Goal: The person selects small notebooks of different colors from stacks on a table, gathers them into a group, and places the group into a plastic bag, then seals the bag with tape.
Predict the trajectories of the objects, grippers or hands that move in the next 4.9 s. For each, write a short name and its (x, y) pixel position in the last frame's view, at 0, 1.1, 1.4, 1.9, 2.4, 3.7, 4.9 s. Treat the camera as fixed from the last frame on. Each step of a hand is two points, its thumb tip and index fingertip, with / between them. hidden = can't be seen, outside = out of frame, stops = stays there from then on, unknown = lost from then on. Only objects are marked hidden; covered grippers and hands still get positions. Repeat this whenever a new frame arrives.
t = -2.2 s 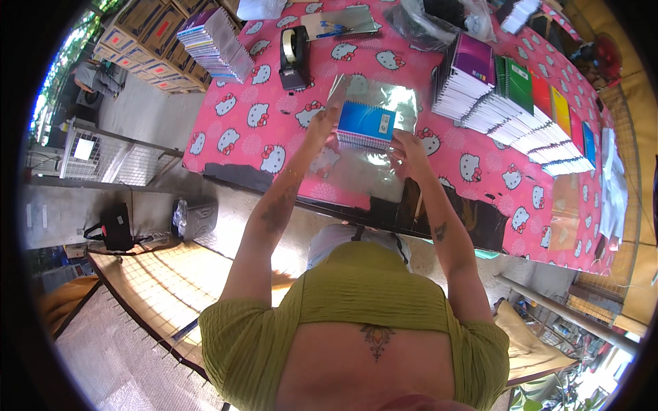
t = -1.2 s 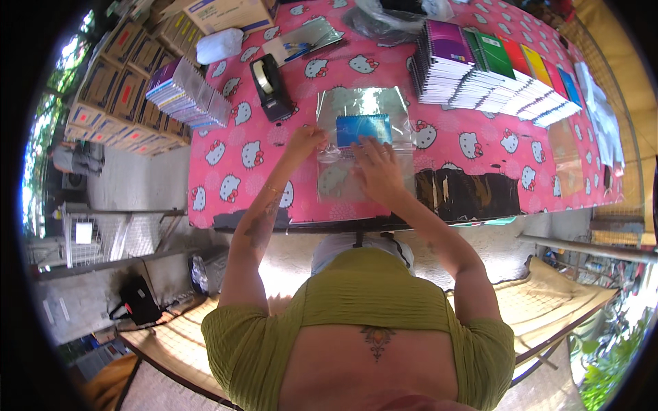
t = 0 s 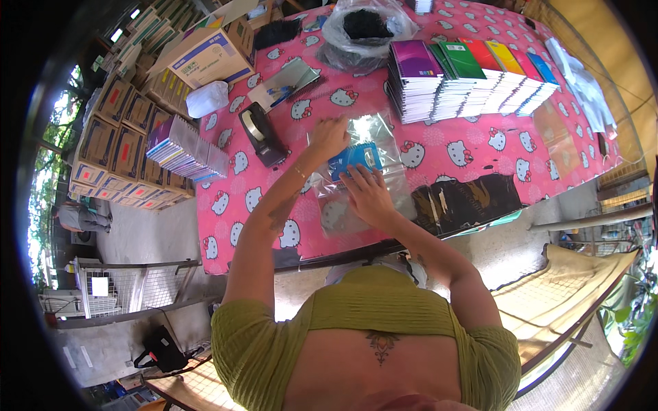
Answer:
left hand: (344, 130)/(345, 124) (358, 171)/(358, 161) (317, 191)/(308, 174) (264, 142)/(264, 142) (312, 161)/(312, 164) (264, 148)/(250, 146) (339, 151)/(341, 143)
right hand: (352, 196)/(345, 175) (372, 175)/(364, 158) (370, 182)/(365, 162) (371, 182)/(367, 165) (369, 183)/(366, 169) (379, 153)/(376, 140) (381, 146)/(384, 112)

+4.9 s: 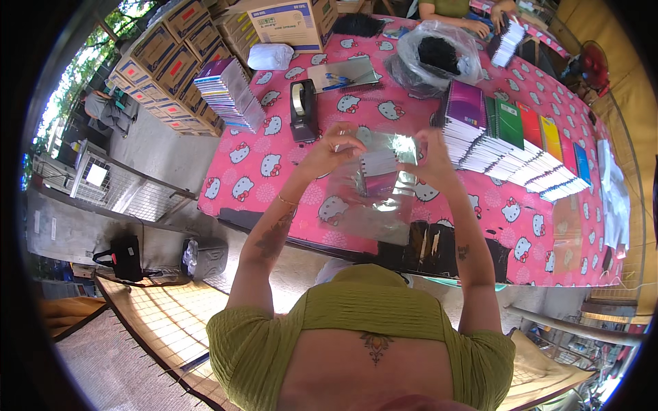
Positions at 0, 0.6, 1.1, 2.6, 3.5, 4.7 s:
left hand: (360, 156)/(365, 150) (378, 146)/(374, 132) (374, 171)/(375, 152) (297, 123)/(297, 122) (377, 144)/(375, 151) (297, 121)/(294, 122)
right hand: (399, 167)/(416, 139) (389, 151)/(390, 142) (383, 177)/(382, 158) (384, 161)/(398, 144) (386, 158)/(398, 144) (392, 164)/(393, 150)

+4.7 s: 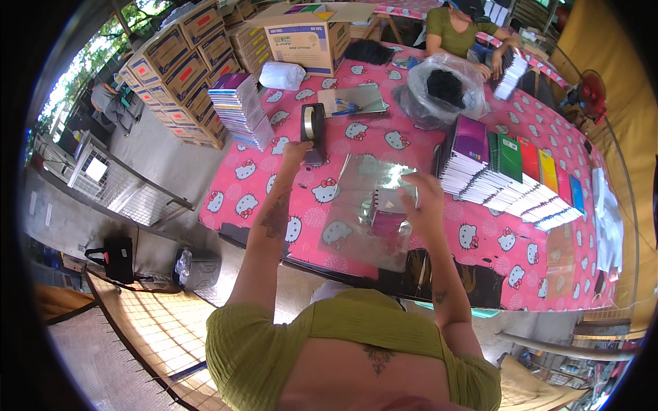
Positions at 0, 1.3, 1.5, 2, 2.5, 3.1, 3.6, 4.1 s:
left hand: (307, 143)/(304, 143) (396, 197)/(401, 194) (396, 199)/(404, 177) (389, 191)/(390, 185) (386, 209)/(385, 198) (326, 151)/(314, 141) (303, 156)/(305, 155) (392, 188)/(388, 176)
right hand: (401, 193)/(403, 180) (393, 227)/(392, 206) (391, 225)/(389, 204) (393, 192)/(396, 183) (395, 211)/(398, 194) (397, 197)/(403, 185) stops

